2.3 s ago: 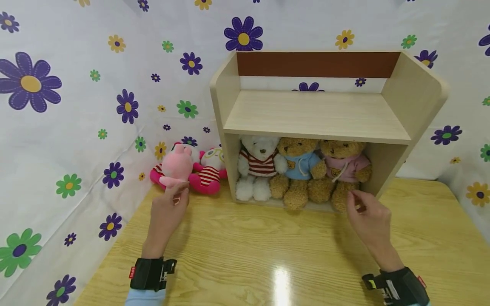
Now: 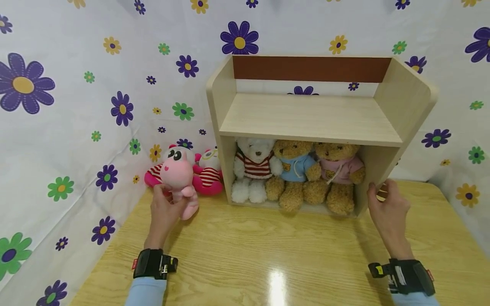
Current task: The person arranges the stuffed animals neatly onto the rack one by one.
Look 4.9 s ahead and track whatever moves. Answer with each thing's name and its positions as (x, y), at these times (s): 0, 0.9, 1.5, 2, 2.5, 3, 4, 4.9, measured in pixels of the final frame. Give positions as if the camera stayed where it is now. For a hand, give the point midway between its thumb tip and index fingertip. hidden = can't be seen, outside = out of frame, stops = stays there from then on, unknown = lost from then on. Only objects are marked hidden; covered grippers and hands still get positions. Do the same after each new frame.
pink hippo plush: (179, 180) (169, 178) (161, 150) (200, 155) (243, 158) (271, 145) (344, 80) (350, 73)
left hand: (176, 189) (167, 185) (163, 167) (193, 171) (233, 177) (258, 167) (324, 106) (346, 118)

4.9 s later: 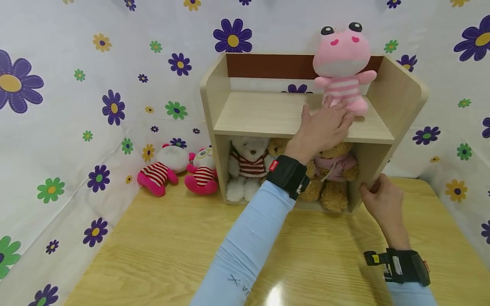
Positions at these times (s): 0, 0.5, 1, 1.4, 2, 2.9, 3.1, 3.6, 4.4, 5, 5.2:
pink hippo plush: (342, 71) (340, 69) (364, 69) (364, 68) (364, 65) stops
left hand: (339, 116) (323, 107) (339, 109) (348, 118) (361, 117) (351, 152) (316, 184) (197, 184) (196, 175) (198, 180) (197, 174)
right hand: (352, 184) (351, 184) (352, 184) (352, 184) (352, 185) (351, 184) (351, 186) (350, 185) (350, 186) (360, 165) (357, 166)

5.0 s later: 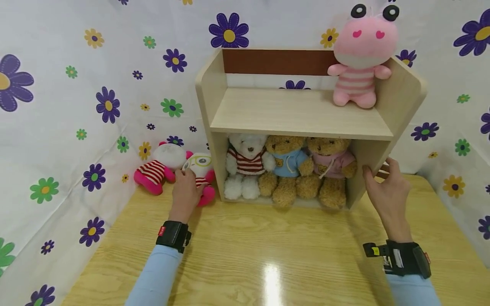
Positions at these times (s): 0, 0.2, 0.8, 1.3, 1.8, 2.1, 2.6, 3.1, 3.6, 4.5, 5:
panda plush with yellow glasses: (199, 177) (199, 177) (199, 178) (199, 178) (198, 178) (197, 176) (191, 170) (171, 144) (177, 138) (262, 65) (293, 62)
left hand: (195, 178) (194, 173) (197, 172) (197, 172) (190, 174) (190, 173) (185, 168) (171, 153) (176, 155) (259, 90) (293, 80)
right hand: (358, 162) (356, 164) (355, 165) (355, 165) (355, 165) (354, 166) (355, 166) (355, 167) (354, 168) stops

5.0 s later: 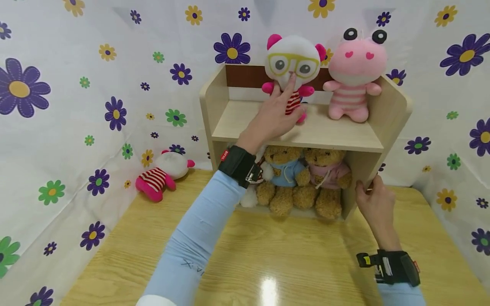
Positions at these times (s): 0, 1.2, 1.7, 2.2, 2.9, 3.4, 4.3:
panda plush with yellow glasses: (291, 77) (300, 77) stops
left hand: (291, 93) (291, 110) (292, 111) (272, 155) (204, 197) (172, 188) (162, 179)

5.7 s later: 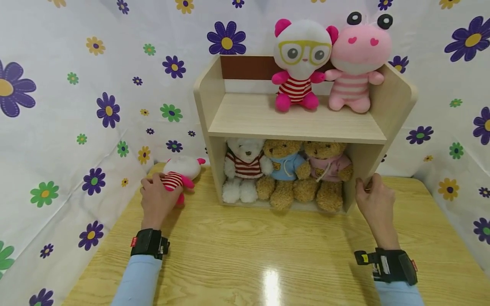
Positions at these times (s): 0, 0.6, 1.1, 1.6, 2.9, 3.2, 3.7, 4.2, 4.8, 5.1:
panda plush with yellow glasses: (176, 177) (181, 176) (176, 178) (173, 177) (169, 178) (166, 179) (165, 177) (159, 163) (155, 148) (165, 145)
left hand: (168, 180) (162, 175) (162, 171) (169, 179) (172, 176) (170, 175) (166, 174) (160, 165) (159, 157) (166, 158)

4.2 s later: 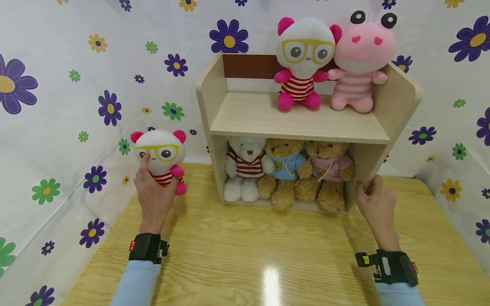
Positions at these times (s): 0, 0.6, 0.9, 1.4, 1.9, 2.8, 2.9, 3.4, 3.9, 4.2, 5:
panda plush with yellow glasses: (160, 162) (157, 147) (167, 143) (197, 138) (211, 113) (242, 74) (246, 74) (249, 76) (242, 71) (243, 70) (246, 65)
left hand: (161, 164) (160, 156) (167, 156) (192, 155) (202, 132) (235, 89) (239, 91) (243, 107) (247, 114) (247, 109) (249, 107)

